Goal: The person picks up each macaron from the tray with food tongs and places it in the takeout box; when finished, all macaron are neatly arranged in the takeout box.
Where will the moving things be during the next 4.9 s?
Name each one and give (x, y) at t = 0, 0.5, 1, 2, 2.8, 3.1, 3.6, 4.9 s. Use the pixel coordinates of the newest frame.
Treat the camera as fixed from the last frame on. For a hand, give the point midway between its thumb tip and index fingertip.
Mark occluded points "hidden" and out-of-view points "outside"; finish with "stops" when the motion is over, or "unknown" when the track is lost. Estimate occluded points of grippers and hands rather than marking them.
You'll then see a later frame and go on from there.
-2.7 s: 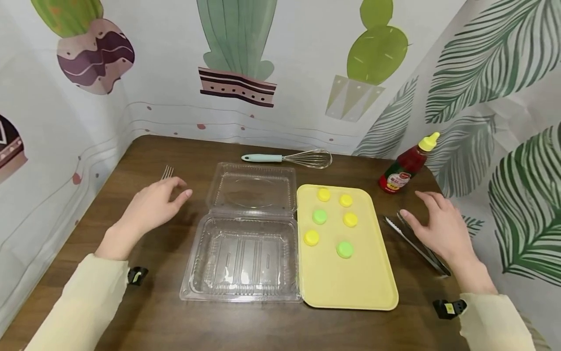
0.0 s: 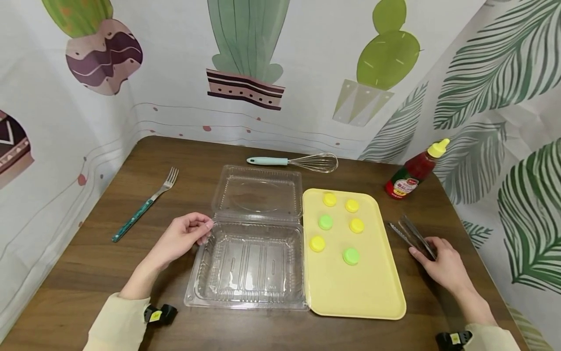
metal food tongs: (421, 246) (423, 241) (421, 232) (395, 215) (380, 214) (376, 214) stops
right hand: (421, 247) (424, 242) (426, 234) (400, 220) (382, 219) (381, 220) (380, 220) (378, 215)

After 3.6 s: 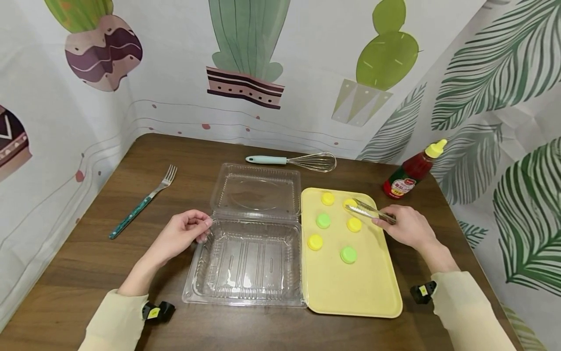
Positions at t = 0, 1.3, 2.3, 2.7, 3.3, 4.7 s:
metal food tongs: (374, 213) (371, 210) (342, 209) (328, 214) (304, 224) (269, 242)
yellow macaron: (351, 205) (348, 201) (315, 202) (299, 210) (274, 222) (241, 242)
right hand: (378, 219) (376, 215) (348, 215) (334, 219) (310, 228) (274, 243)

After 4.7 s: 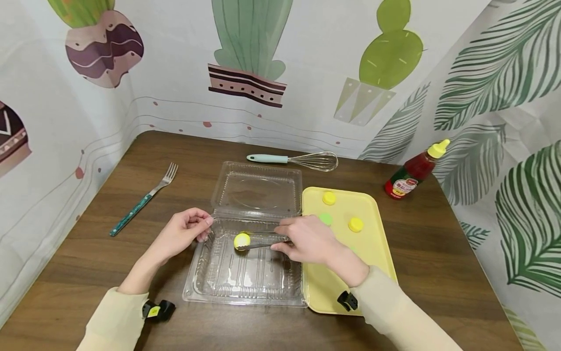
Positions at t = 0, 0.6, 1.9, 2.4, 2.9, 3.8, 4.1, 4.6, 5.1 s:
metal food tongs: (270, 241) (262, 243) (261, 244) (263, 241) (275, 234) (328, 217) (342, 215) (361, 217) (372, 223)
yellow macaron: (242, 241) (234, 245) stops
right hand: (275, 242) (267, 246) (264, 247) (267, 243) (281, 237) (330, 223) (347, 222) (367, 224) (377, 229)

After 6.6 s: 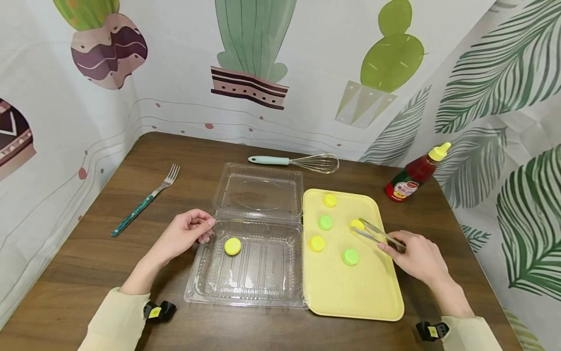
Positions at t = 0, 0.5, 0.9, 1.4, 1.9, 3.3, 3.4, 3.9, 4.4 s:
metal food tongs: (380, 236) (380, 237) (380, 236) (380, 236) (379, 233) (361, 225) (359, 224) (351, 223) (338, 222)
yellow macaron: (357, 226) (357, 226) (357, 226) (357, 226) (355, 223) (336, 216) (333, 215) (324, 214) (310, 214)
right hand: (385, 243) (385, 243) (384, 243) (384, 243) (383, 239) (366, 232) (364, 232) (356, 230) (343, 229)

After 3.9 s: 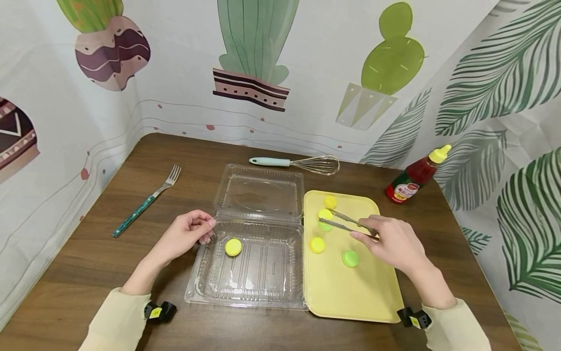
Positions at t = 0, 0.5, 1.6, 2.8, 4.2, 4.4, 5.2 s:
metal food tongs: (352, 224) (339, 223) (308, 235) (280, 251) (259, 269) stops
yellow macaron: (325, 215) (311, 216) (278, 230) (251, 251) (229, 274) stops
right hand: (356, 231) (344, 230) (312, 239) (284, 253) (267, 276) stops

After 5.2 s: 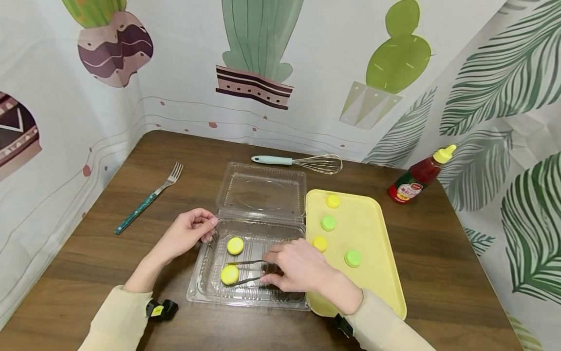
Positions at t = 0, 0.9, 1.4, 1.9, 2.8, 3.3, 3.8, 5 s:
metal food tongs: (260, 269) (264, 267) (273, 260) (289, 252) (318, 248) (338, 247) (349, 248) (380, 262)
right hand: (265, 275) (267, 269) (277, 262) (292, 254) (320, 252) (340, 253) (353, 254) (381, 268)

